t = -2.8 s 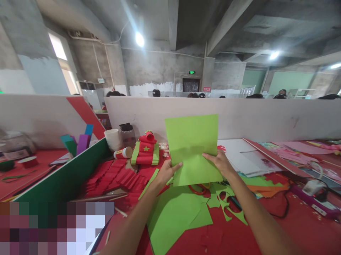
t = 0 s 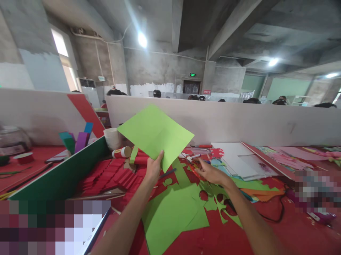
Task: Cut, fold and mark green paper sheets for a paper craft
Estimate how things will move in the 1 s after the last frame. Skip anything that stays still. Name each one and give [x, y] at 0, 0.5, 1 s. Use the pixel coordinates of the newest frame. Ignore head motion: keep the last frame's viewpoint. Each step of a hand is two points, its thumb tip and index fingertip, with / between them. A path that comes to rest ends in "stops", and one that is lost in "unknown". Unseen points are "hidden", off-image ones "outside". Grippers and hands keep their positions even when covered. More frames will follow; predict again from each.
red and yellow scissors: [197, 169] [207, 155] [206, 160]
right hand: [194, 170]/[192, 161] [205, 163]/[203, 152] [208, 165]/[203, 165]

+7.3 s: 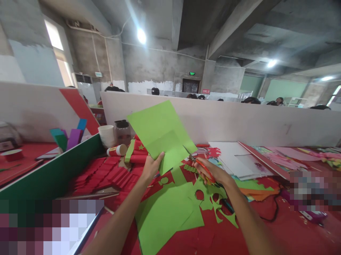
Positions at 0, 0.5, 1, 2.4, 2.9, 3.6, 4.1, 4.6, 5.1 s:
right hand: [194, 164]/[194, 168] [193, 165]/[193, 167] [193, 163]/[194, 167] [190, 164]/[193, 166] [191, 161]/[193, 165] [192, 162]/[194, 165] [191, 162]/[197, 161] [192, 163]/[195, 162] [194, 161]/[192, 158]

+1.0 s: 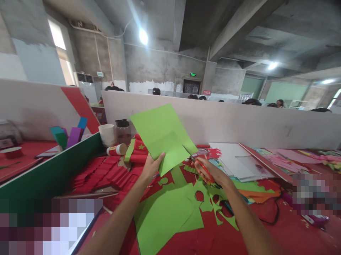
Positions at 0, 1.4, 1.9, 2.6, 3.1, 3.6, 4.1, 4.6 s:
right hand: [194, 163]/[194, 168] [191, 164]/[193, 167] [191, 162]/[193, 166] [192, 163]/[195, 166] [191, 162]/[197, 162] [193, 163]/[196, 162] [195, 161]/[192, 158] [195, 163]/[192, 164]

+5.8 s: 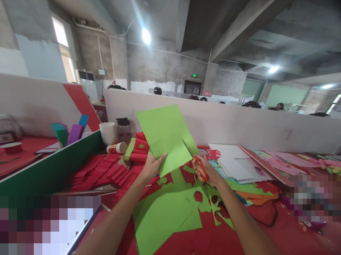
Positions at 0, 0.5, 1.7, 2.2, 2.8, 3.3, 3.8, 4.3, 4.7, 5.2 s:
green paper sheet: [167, 138] [171, 141] [172, 142] [174, 142] [173, 143] [176, 145] [175, 145] [177, 147] stops
left hand: [168, 153]/[167, 150] [170, 155]/[168, 154] [172, 157]/[170, 156] [172, 157]/[171, 154] [171, 157]/[170, 155] [173, 160]/[170, 158] [173, 159]/[171, 158] [173, 160]/[171, 158] [176, 162]/[175, 158] [175, 161]/[174, 158]
right hand: [191, 161]/[193, 163] [194, 161]/[191, 162] [194, 159]/[193, 166] [193, 159]/[193, 164] [190, 161]/[189, 158] [194, 158]/[191, 163] [191, 158]/[191, 161] unknown

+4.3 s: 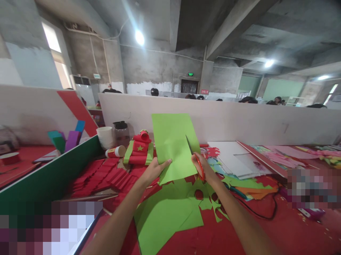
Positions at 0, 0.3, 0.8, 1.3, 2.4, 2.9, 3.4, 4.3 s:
green paper sheet: [175, 147] [177, 148] [177, 147] [176, 147] [174, 149] [180, 153] [184, 155] [187, 140]
red and yellow scissors: [195, 157] [196, 157] [196, 156] [195, 156] [209, 158] [205, 153] [203, 150] [207, 152]

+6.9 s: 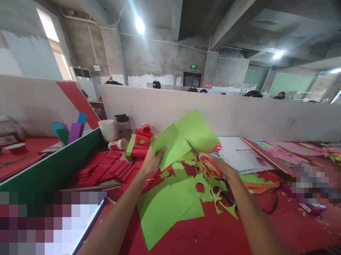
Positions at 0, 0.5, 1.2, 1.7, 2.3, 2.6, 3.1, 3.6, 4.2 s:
right hand: [198, 160]/[196, 163] [198, 157]/[194, 163] [197, 158]/[195, 164] [196, 158]/[196, 164] [192, 159]/[197, 163] [192, 158]/[196, 163] [195, 156]/[196, 162] [195, 156]/[197, 163] [192, 157]/[195, 161]

